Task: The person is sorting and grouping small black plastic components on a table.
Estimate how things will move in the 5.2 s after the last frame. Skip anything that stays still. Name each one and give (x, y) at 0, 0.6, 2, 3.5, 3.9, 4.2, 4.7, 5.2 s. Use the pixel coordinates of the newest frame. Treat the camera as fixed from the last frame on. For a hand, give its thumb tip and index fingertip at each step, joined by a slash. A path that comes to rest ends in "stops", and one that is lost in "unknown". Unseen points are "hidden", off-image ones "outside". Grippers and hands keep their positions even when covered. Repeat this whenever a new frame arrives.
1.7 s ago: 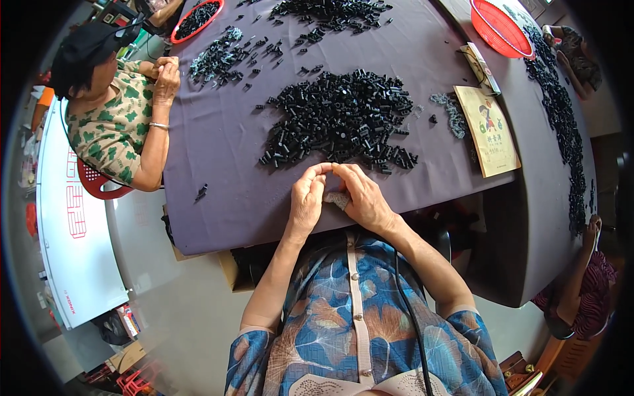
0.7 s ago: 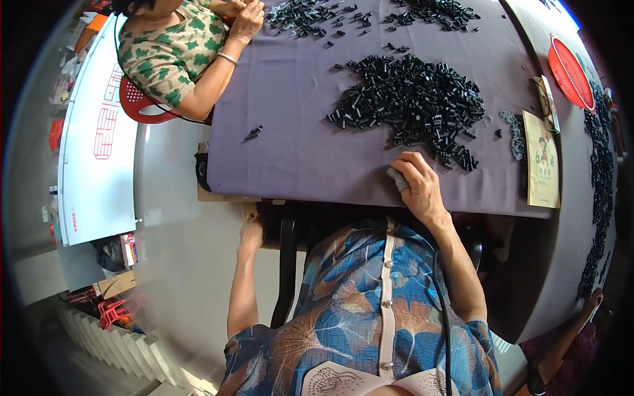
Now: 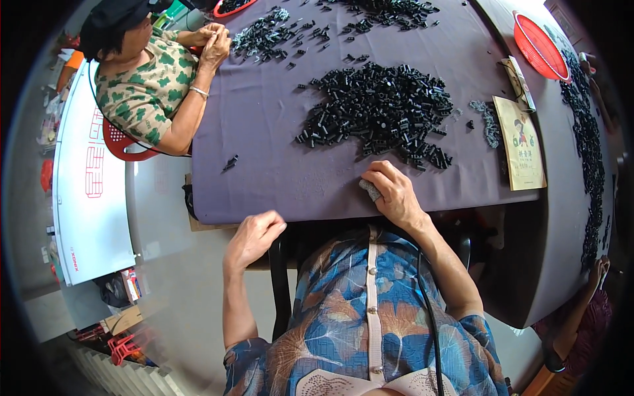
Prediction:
left hand: (282, 222)/(276, 226) (342, 144)/(347, 130) (334, 143)/(336, 137) (364, 156)/(359, 150) (371, 156)/(363, 151) (368, 152)/(360, 150) (373, 157)/(366, 152) (347, 153)/(336, 154)

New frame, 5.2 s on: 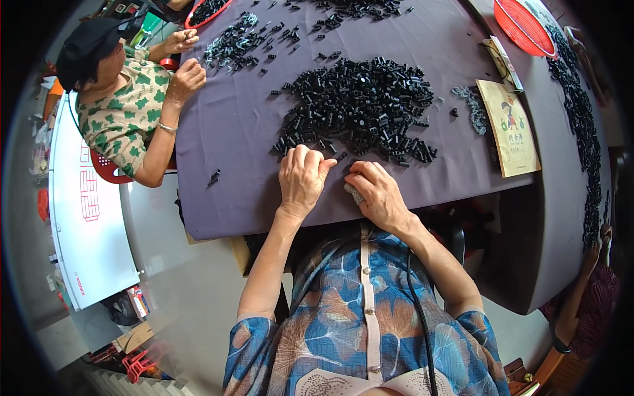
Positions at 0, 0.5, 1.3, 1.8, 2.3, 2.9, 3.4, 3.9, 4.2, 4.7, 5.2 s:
bunch of small black plastic components: hidden hidden hidden hidden hidden (350, 160) (356, 166) (358, 175) (358, 183) (363, 186) (332, 145)
left hand: (329, 156)/(317, 158) (306, 153)/(307, 150) (327, 149)/(323, 144) (342, 164)/(344, 153) (344, 144)/(345, 136) (353, 162)/(347, 151) (357, 168)/(353, 161) (356, 176)/(358, 169) (356, 182)/(359, 175) (357, 193)/(360, 185) (335, 150)/(331, 143)
right hand: (362, 194)/(350, 178) (366, 194)/(352, 179) (364, 199)/(353, 181) (446, 151)/(440, 136) (439, 130)/(426, 115) (445, 129)/(440, 116) (382, 180)/(372, 165) (378, 183)/(368, 169) (374, 187)/(365, 177) (368, 194)/(366, 182) (369, 194)/(364, 182)

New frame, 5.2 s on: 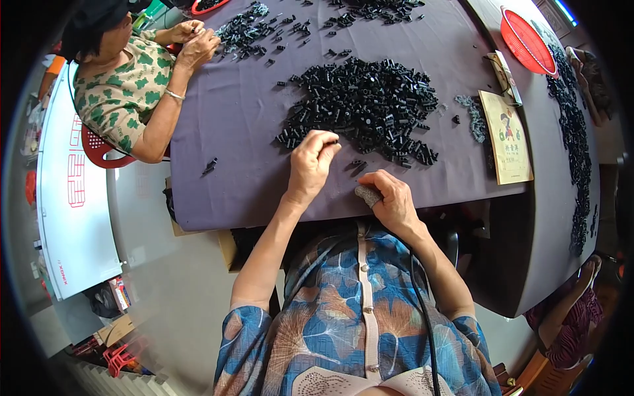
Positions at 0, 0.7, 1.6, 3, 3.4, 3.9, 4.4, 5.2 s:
bunch of small black plastic components: (335, 142) (307, 138) (328, 158) (347, 161) (351, 164) (353, 170) (353, 169) (356, 176)
left hand: (337, 146)/(335, 139) (315, 137)/(312, 132) (336, 158)/(330, 151) (344, 164)/(346, 153) (348, 168)/(351, 156) (348, 172)/(353, 162) (350, 173)/(353, 161) (352, 178)/(353, 170)
right hand: (368, 193)/(364, 180) (370, 195)/(365, 182) (376, 188)/(366, 171) (358, 169)/(354, 156) (361, 175)/(358, 163) (367, 178)/(358, 167) (366, 175)/(358, 169) (371, 179)/(360, 171)

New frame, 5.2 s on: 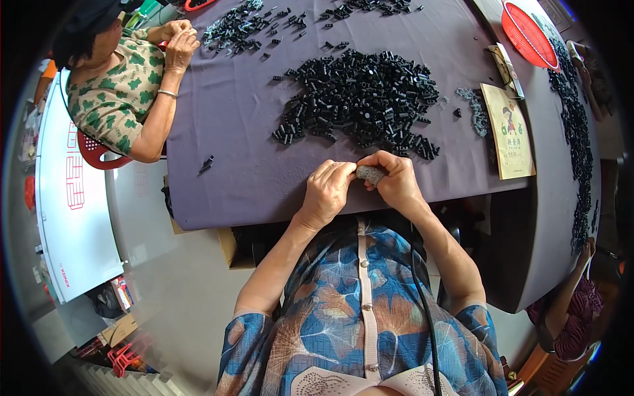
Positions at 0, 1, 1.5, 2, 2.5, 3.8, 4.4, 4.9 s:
left hand: (351, 174)/(352, 166) (352, 176)/(355, 169) (354, 177)/(356, 168) (355, 175)/(353, 168) (353, 180)/(352, 172) (355, 181)/(356, 173) (356, 186)/(357, 179) (359, 182)/(359, 173)
right hand: (370, 174)/(360, 166) (370, 179)/(364, 171) (370, 183)/(362, 172) (370, 181)/(364, 169) (370, 185)/(365, 172) stops

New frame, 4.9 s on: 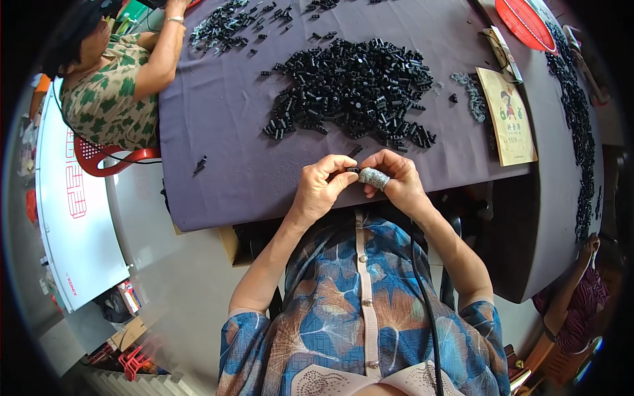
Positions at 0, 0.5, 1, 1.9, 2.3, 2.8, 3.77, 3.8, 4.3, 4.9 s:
left hand: (353, 174)/(353, 164) (355, 166)/(356, 161) (362, 170)/(354, 151) (361, 169)/(354, 173) (362, 169)/(358, 169) (363, 171)/(358, 172) (365, 172)/(362, 171) (365, 173)/(362, 172) (355, 159)/(356, 165) (258, 213)/(266, 219)
right hand: (369, 177)/(361, 168) (359, 178)/(360, 162) (360, 178)/(352, 158) (367, 178)/(359, 162) (363, 179)/(359, 162) (363, 179)/(360, 164) (365, 180)/(360, 162) (366, 180)/(360, 162) (363, 175)/(353, 154) (362, 177)/(353, 161)

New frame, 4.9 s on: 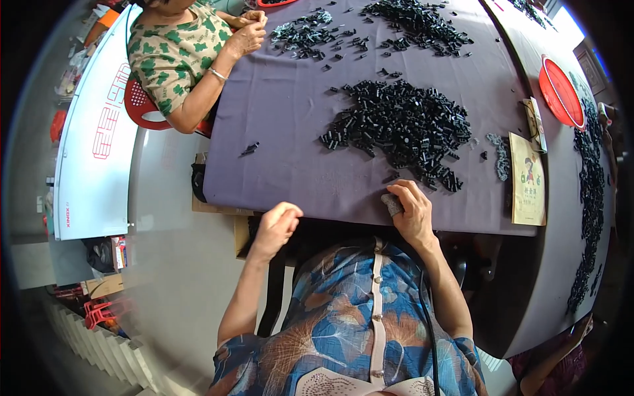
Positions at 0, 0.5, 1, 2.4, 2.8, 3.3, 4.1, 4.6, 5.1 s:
bunch of small black plastic components: hidden hidden hidden hidden (364, 157) (364, 154) (365, 149) (389, 181) (386, 184)
left hand: (294, 209)/(300, 216) (262, 233)/(266, 231) (262, 226)/(264, 224) (368, 156)/(365, 147) (364, 161)/(361, 151) (367, 164)/(368, 155) (363, 153)/(364, 146) (384, 184)/(389, 177) (382, 186)/(392, 178)

